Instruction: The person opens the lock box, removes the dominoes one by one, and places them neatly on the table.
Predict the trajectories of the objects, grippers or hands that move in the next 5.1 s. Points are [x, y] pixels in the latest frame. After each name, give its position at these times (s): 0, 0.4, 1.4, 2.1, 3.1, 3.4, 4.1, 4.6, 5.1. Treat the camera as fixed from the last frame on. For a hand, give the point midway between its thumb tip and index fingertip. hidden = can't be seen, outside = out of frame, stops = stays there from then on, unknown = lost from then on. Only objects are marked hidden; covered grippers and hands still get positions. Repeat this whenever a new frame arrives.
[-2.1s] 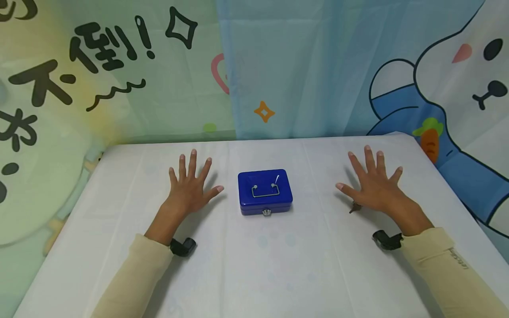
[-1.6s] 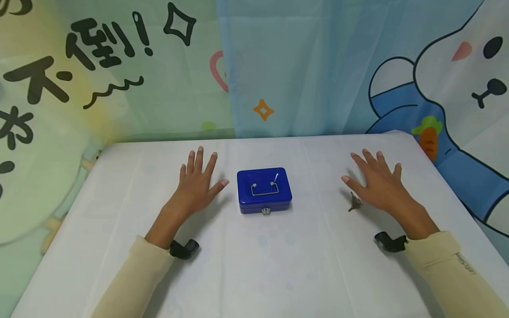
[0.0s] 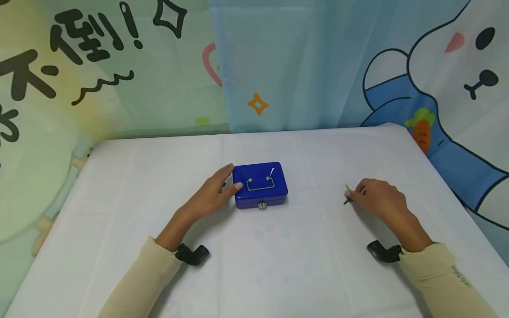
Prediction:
bunch of small silver keys: [349, 196] [350, 196] [344, 192] [324, 199] [289, 216] [279, 218] [270, 221] stops
right hand: [360, 194] [359, 196] [354, 189] [331, 192] [299, 210] [290, 214] [280, 217] [280, 215] [277, 218]

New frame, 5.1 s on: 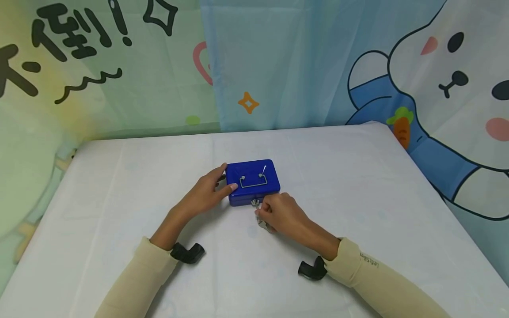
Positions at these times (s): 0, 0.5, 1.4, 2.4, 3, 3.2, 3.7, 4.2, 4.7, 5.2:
bunch of small silver keys: [261, 219] [259, 216] [257, 214] [257, 212] [257, 214] [256, 213] [255, 208] [254, 209] [255, 213] [255, 213]
right hand: [270, 214] [270, 212] [269, 209] [265, 209] [266, 211] [267, 211] [263, 210] [262, 209] [275, 207] [281, 187]

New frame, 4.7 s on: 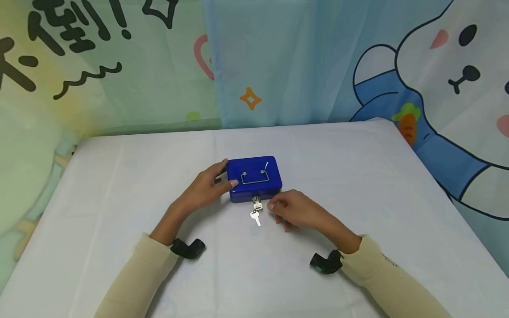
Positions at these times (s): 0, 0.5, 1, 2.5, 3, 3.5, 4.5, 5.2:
left hand: [243, 169] [248, 177] [249, 182] [247, 175] [246, 169] [244, 162] [239, 150] [238, 149]
right hand: [278, 206] [284, 185] [279, 184] [280, 175] [280, 169] [280, 161] [281, 147] [282, 139]

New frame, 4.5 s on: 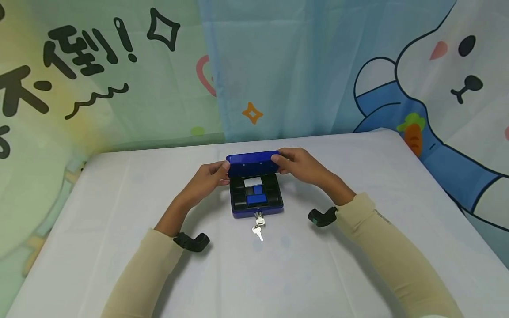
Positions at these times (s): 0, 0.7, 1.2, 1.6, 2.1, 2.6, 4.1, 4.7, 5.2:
white domino: [253, 182] [253, 182] [253, 182] [253, 182] [253, 182] [253, 182] [250, 186] [249, 191] [249, 193]
left hand: [241, 163] [239, 161] [239, 163] [240, 164] [240, 163] [239, 167] [242, 182] stops
right hand: [282, 159] [283, 151] [283, 151] [283, 152] [283, 152] [284, 154] [260, 185] [259, 188] [260, 191]

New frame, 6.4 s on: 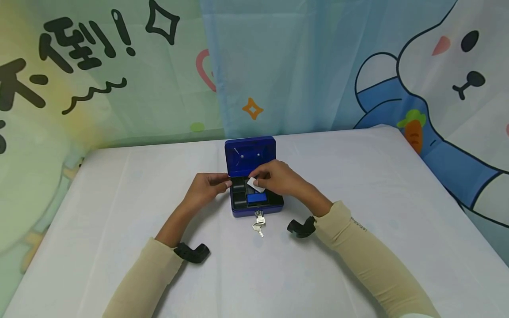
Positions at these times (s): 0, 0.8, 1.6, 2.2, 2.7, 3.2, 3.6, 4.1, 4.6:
white domino: [255, 185] [259, 181] [277, 177] [299, 179] [302, 182] [299, 182] stops
right hand: [263, 180] [267, 175] [286, 170] [308, 172] [310, 175] [307, 176] stops

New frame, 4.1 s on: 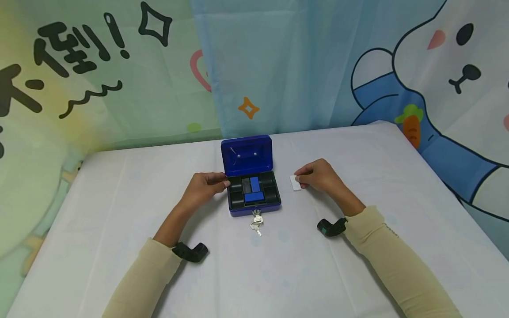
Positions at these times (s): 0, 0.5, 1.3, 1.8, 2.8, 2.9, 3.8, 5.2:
right hand: [305, 177] [305, 177] [302, 166] [285, 166] [259, 177] [259, 177] [257, 178] [254, 178]

